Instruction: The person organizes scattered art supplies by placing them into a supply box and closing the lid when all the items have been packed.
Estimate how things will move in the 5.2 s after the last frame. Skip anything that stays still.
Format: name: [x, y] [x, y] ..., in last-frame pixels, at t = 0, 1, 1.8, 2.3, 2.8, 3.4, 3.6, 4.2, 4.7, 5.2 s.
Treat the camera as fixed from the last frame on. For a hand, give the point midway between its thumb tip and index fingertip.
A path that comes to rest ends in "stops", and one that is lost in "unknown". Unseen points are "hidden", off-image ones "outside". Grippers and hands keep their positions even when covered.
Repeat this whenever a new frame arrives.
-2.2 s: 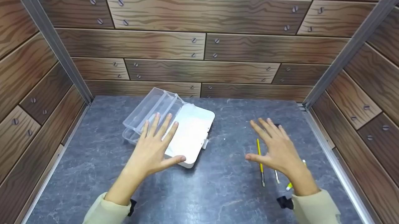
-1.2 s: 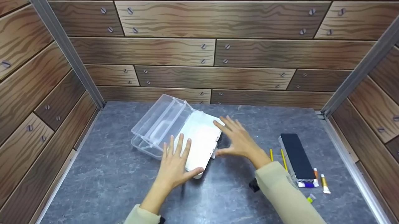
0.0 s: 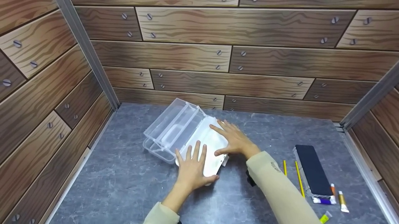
white supply box with clear lid and trays: [190, 138] [193, 139] [201, 142] [208, 144] [215, 148] [218, 151] [218, 151] [219, 152] [220, 155] [220, 156]
left hand: [217, 162] [215, 165] [215, 169] [218, 172] [220, 177] [219, 180] [224, 180] unknown

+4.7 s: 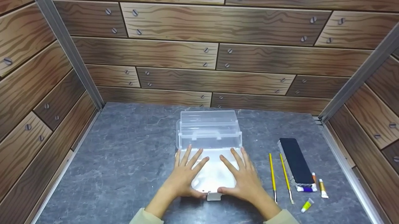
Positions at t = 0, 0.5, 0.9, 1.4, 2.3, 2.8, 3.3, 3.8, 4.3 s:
right hand: [225, 174] [225, 176] [224, 176] [224, 175] [225, 175] [225, 175] [226, 173] [271, 160] [279, 168]

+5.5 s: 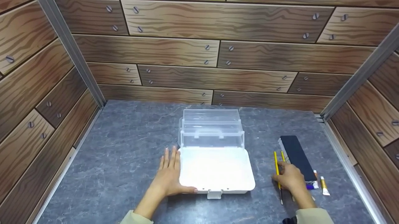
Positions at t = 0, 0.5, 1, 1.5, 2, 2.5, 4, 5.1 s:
thicker yellow paintbrush: [278, 177] [276, 177] [275, 177] [274, 177] [272, 173] [269, 168] [264, 159] [259, 154]
right hand: [280, 171] [278, 171] [277, 171] [276, 171] [275, 167] [270, 161] [264, 152] [259, 147]

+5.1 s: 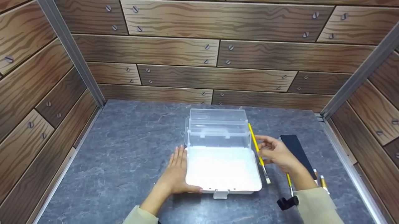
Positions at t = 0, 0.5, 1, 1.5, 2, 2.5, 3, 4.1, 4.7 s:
thicker yellow paintbrush: [259, 154] [256, 151] [249, 141] [243, 131] [239, 127] [231, 123] [226, 123] [224, 130] [223, 131]
right hand: [259, 146] [256, 143] [249, 135] [242, 128] [237, 125] [229, 122] [223, 123] [224, 131] [225, 132]

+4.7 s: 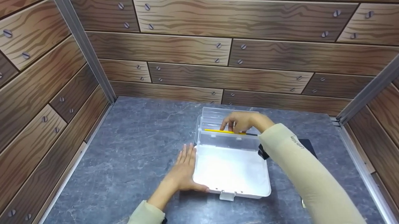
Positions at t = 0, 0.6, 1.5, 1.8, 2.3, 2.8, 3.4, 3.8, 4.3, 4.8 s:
thin yellow paintbrush: [303, 203] [303, 203] [303, 203] [303, 203] [303, 203] [310, 190] [301, 190] [299, 192] stops
right hand: [234, 134] [234, 131] [284, 145] [295, 156] [303, 175] [304, 182] [297, 184] [290, 179] [288, 178] [287, 177]

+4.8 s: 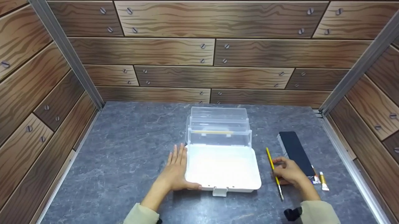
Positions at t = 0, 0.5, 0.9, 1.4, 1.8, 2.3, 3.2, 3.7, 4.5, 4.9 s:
thin yellow paintbrush: [275, 174] [270, 163] [268, 151] [260, 137] [253, 130] [245, 126] [236, 125] [227, 122] [224, 124] [222, 126]
right hand: [276, 168] [271, 157] [269, 147] [260, 134] [253, 127] [244, 123] [236, 125] [229, 123] [226, 126] [225, 127]

